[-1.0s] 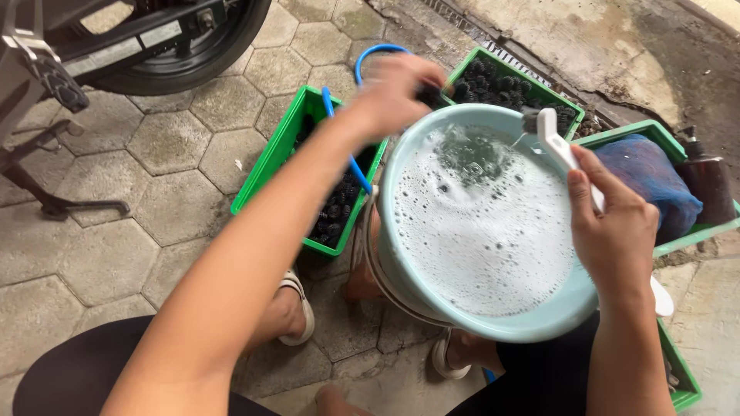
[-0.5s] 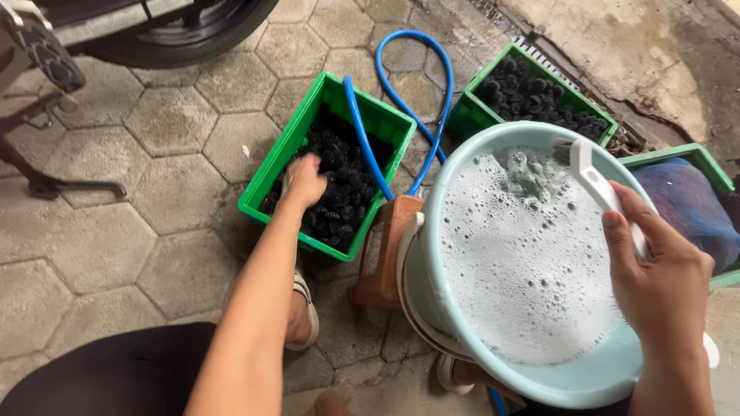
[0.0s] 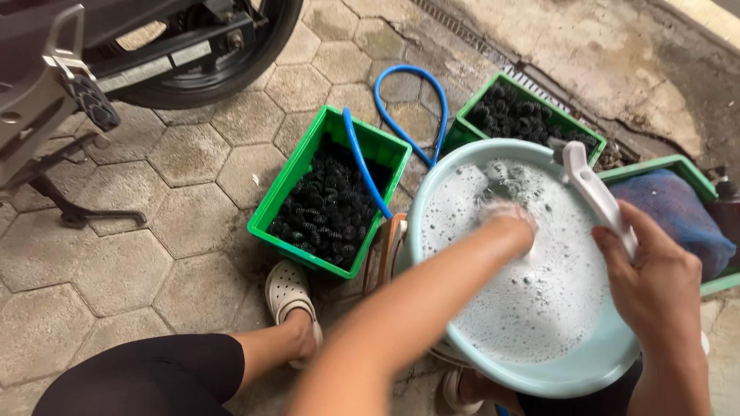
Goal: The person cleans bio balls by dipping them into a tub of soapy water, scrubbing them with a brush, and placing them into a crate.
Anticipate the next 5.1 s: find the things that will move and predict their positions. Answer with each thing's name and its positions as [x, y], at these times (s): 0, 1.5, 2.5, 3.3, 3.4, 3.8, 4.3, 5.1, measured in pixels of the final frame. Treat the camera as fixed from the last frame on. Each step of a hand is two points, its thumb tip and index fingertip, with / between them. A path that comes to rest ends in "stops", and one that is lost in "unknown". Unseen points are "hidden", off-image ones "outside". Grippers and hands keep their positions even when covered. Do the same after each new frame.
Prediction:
white scrub brush: [624, 231] [666, 258] [634, 279] [627, 275] [631, 276] [628, 273] [619, 280] [635, 271]
handful of black bio balls: hidden [513, 228] [522, 208] [520, 197] [520, 191] [518, 201] [490, 209] [509, 199]
left hand: [510, 219]/[512, 211] [542, 219]/[526, 231] [531, 229]/[530, 200] [530, 218]/[535, 196] [530, 207]/[530, 184] [536, 182]/[532, 177] [500, 176]/[495, 194] [521, 168]/[525, 181]
right hand: [601, 229]/[624, 202] [647, 258]/[665, 228] [618, 253]/[602, 231] [617, 247]/[605, 224] [621, 254]/[606, 231] [607, 248]/[596, 226] [590, 256]/[580, 231] [611, 248]/[602, 226]

